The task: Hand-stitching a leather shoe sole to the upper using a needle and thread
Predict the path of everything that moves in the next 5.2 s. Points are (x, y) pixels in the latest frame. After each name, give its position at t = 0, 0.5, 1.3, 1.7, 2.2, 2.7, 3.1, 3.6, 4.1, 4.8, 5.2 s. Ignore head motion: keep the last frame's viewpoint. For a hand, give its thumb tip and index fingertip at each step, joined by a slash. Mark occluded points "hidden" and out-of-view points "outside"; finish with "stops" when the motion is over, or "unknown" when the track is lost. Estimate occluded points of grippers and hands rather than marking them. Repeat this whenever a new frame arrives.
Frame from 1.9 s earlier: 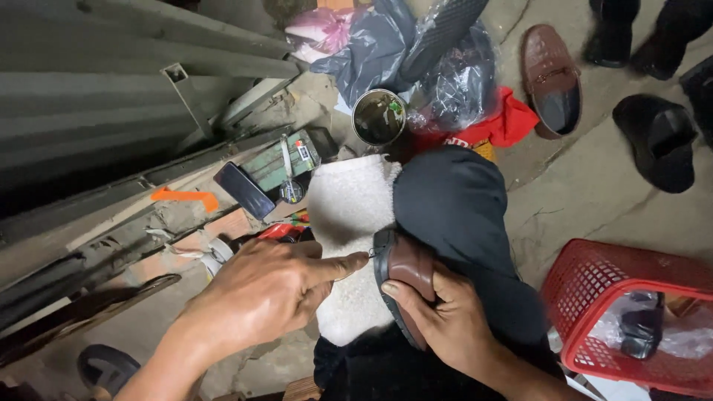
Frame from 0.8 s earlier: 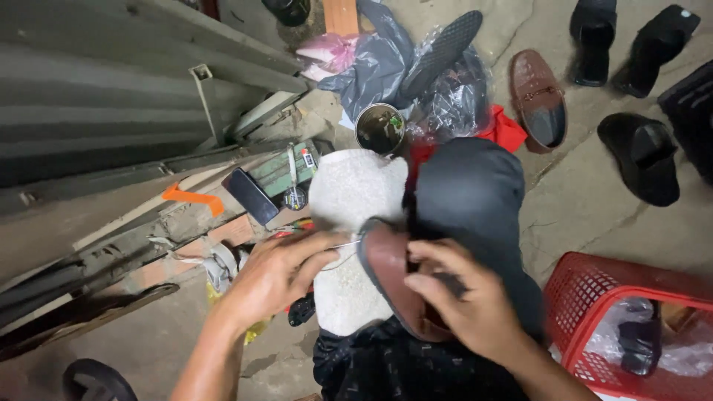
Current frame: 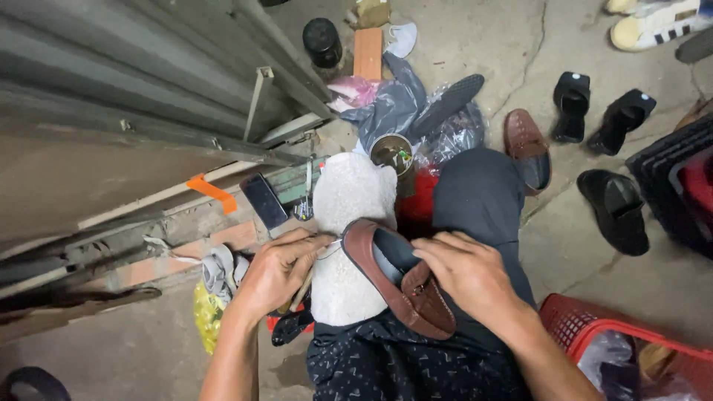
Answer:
brown leather loafer: (397, 278) (400, 276) (405, 268) (408, 271) (414, 261) (408, 261) (415, 258) (410, 261) (414, 266) (414, 261) (419, 259)
stitching awl: (331, 244) (338, 238) (341, 239) (349, 234) (350, 216) (346, 219) (352, 219) (352, 197) (340, 231) (315, 231) (359, 213)
dark stitching thread: (330, 252) (329, 248) (356, 237) (361, 235) (361, 215) (353, 207) (377, 196) (361, 234) (366, 224) (357, 218) (380, 211)
left hand: (321, 249)/(334, 241) (326, 252)/(340, 236) (334, 237)/(341, 249) (346, 232)/(349, 240) (369, 223)/(340, 221) (390, 245)/(357, 167) (381, 242)/(366, 174) (378, 190)/(373, 213) (356, 231)/(350, 244) (336, 229)/(318, 244) (398, 221)/(371, 196)
right hand: (420, 248)/(408, 246) (472, 283)/(463, 287) (389, 238)/(383, 228) (419, 239)/(405, 238) (427, 227)/(410, 228) (411, 234)/(406, 241) (450, 236)/(458, 200) (377, 233)/(401, 166) (379, 232)/(375, 199) (449, 251)/(454, 253) (506, 232)/(513, 250)

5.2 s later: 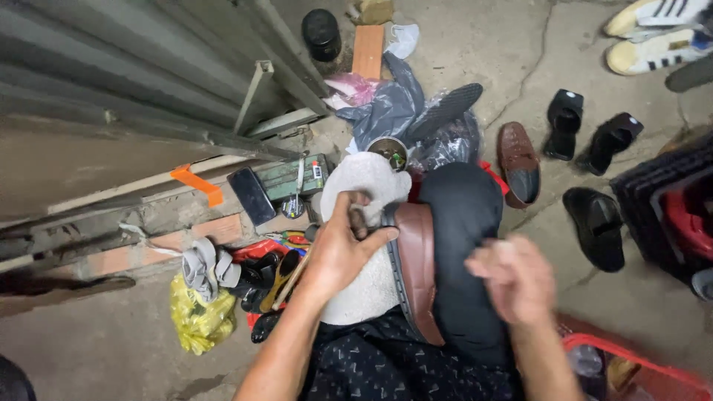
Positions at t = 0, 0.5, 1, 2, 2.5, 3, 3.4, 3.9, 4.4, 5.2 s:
brown leather loafer: (414, 271) (415, 270) (403, 284) (411, 288) (410, 272) (414, 271) (414, 268) (411, 271) (404, 274) (412, 268)
stitching awl: (356, 221) (348, 227) (335, 264) (354, 257) (134, 320) (335, 244) (370, 227) (322, 232) (353, 237) (360, 228)
dark stitching thread: (377, 218) (376, 231) (352, 245) (372, 256) (349, 227) (356, 221) (385, 213) (365, 221) (369, 227) (384, 215)
left hand: (396, 231)/(369, 203) (363, 217)/(370, 207) (341, 241)/(346, 220) (371, 259)/(376, 205) (161, 297)/(151, 284) (372, 242)/(342, 190) (400, 238)/(373, 185) (331, 219)/(334, 248) (376, 240)/(372, 229) (390, 232)/(366, 240)
right hand: (502, 248)/(507, 267) (448, 245)/(470, 212) (369, 256)/(379, 216) (383, 270)/(397, 220) (399, 253)/(419, 204) (444, 260)/(438, 239) (491, 292)/(476, 279) (466, 242)/(453, 226) (421, 261)/(408, 246) (433, 271)/(426, 256)

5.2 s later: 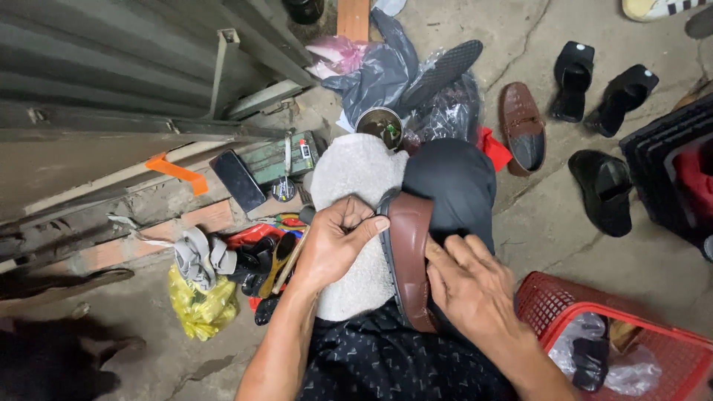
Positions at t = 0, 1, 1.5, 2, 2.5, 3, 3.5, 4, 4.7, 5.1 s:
brown leather loafer: (410, 260) (416, 276) (409, 274) (407, 269) (410, 266) (426, 248) (427, 242) (419, 256) (396, 270) (409, 254)
stitching awl: (352, 218) (293, 277) (359, 258) (342, 250) (357, 229) (383, 213) (388, 205) (388, 202) (351, 236) (378, 219)
dark stitching thread: (377, 207) (335, 228) (335, 228) (335, 228) (335, 228) hidden hidden hidden hidden hidden
left hand: (385, 220)/(359, 231) (289, 280)/(271, 241) (337, 292)/(349, 264) (326, 277)/(344, 252) (334, 258)/(360, 234) (356, 243)/(390, 209) (357, 234)/(398, 204) (375, 219)/(402, 206) (337, 259)/(366, 238) (361, 238)/(395, 220)
right hand: (433, 260)/(426, 244) (422, 269)/(418, 264) (401, 260)/(396, 251) (397, 255)/(389, 234) (389, 257)/(392, 232) (406, 240)/(412, 215) (411, 231)/(416, 212) (408, 232)/(408, 218) (375, 276)/(414, 291) (385, 262)/(423, 283)

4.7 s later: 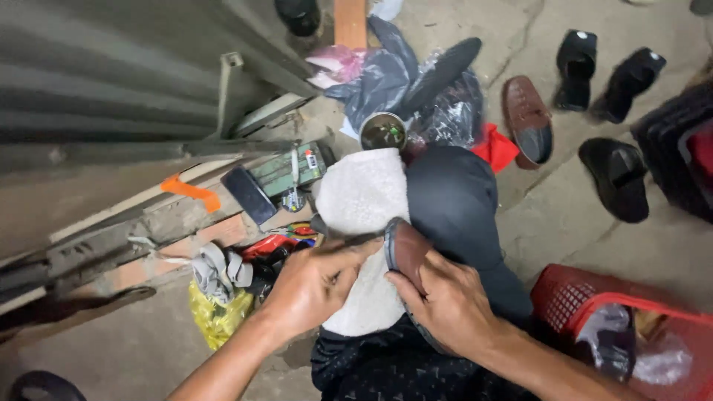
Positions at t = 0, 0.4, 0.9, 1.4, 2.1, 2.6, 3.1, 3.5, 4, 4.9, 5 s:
brown leather loafer: (412, 273) (424, 257) (410, 280) (413, 286) (411, 281) (412, 276) (419, 274) (422, 278) (416, 275) stops
stitching awl: (365, 242) (391, 223) (339, 251) (342, 253) (348, 249) (355, 244) (364, 237) (363, 239) (357, 239) (359, 233) (359, 232)
dark stitching thread: hidden hidden (355, 227) (340, 252) (334, 261) (358, 235) (390, 253) (411, 294) (352, 235) stops
left hand: (353, 265)/(380, 244) (375, 244)/(407, 224) (339, 264)/(348, 246) (343, 268)/(349, 244) (344, 260)/(354, 245) (353, 258)/(358, 242) (362, 255)/(366, 235) (362, 255)/(368, 235) (354, 253)/(363, 233) (356, 249)/(367, 230) (351, 248)/(357, 236)
right hand: (391, 280)/(432, 293) (401, 265)/(440, 284) (544, 228)/(552, 233) (439, 259)/(435, 247) (481, 289)/(475, 285) (517, 261)/(510, 252) (538, 317)/(521, 310) (554, 395)/(543, 389) (411, 234)/(419, 258) (399, 243)/(385, 219) (426, 234)/(410, 227)

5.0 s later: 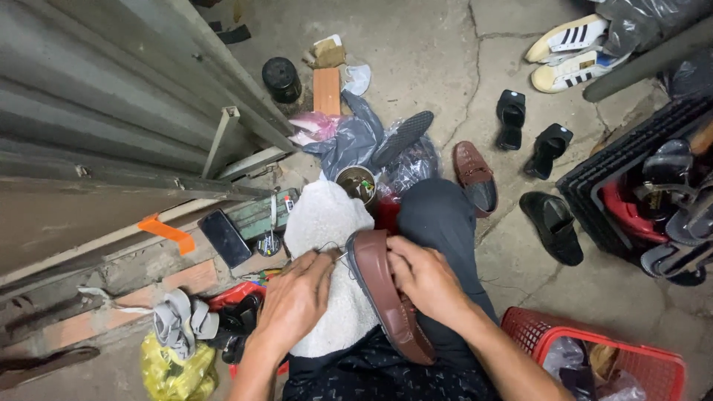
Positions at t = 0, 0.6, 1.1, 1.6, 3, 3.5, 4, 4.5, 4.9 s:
brown leather loafer: (385, 296) (399, 285) (401, 287) (400, 286) (405, 296) (405, 295) (401, 295) (398, 292) (392, 291)
stitching awl: (334, 256) (347, 248) (332, 255) (319, 268) (330, 257) (338, 245) (347, 279) (312, 294) (234, 337)
dark stitching thread: (332, 246) (352, 239) (344, 243) (348, 244) (356, 245) (359, 253) (330, 244) (337, 246) (324, 261)
left hand: (327, 270)/(333, 260) (362, 252)/(343, 265) (349, 260)/(321, 279) (356, 274)/(331, 257) (343, 259)/(340, 228) (346, 246)/(355, 236) (368, 276)/(363, 286) (328, 292)/(333, 302) (258, 318)/(252, 345)
right hand: (394, 256)/(380, 251) (412, 253)/(362, 234) (413, 250)/(367, 229) (424, 272)/(416, 259) (362, 240)/(356, 239) (365, 237)/(359, 237) (365, 236)/(359, 235) (361, 261)/(357, 232) (363, 265)/(369, 219)

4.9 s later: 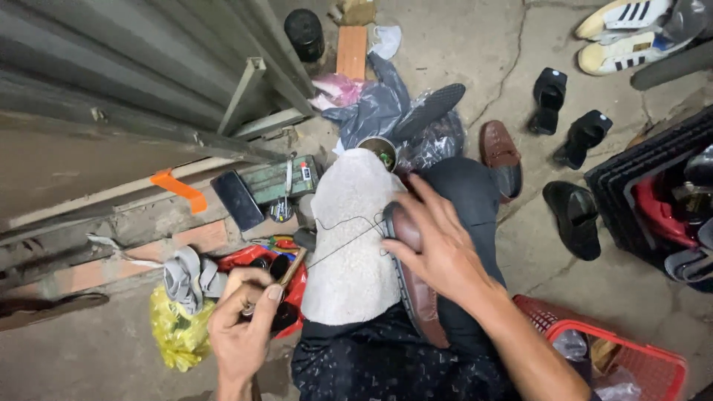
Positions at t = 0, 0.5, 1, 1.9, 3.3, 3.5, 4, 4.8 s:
stitching awl: (250, 305) (372, 237) (382, 233) (372, 246) (368, 225) (333, 266) (193, 297) (381, 232)
dark stitching thread: (345, 236) (383, 231) (326, 224) (380, 234) (389, 224) (376, 232) (347, 226) (383, 215)
left hand: (275, 288)/(267, 315) (404, 251)/(374, 232) (411, 243)/(383, 222) (376, 224)/(376, 203) (388, 224)/(393, 226) (349, 273)/(350, 276) (209, 284)/(194, 280) (417, 241)/(382, 182)
right hand: (387, 244)/(397, 197) (487, 256)/(472, 274) (641, 302)/(633, 289) (390, 241)/(394, 201) (391, 244)/(400, 198) (392, 243)/(401, 198) (449, 246)/(449, 227) (538, 290)/(536, 294)

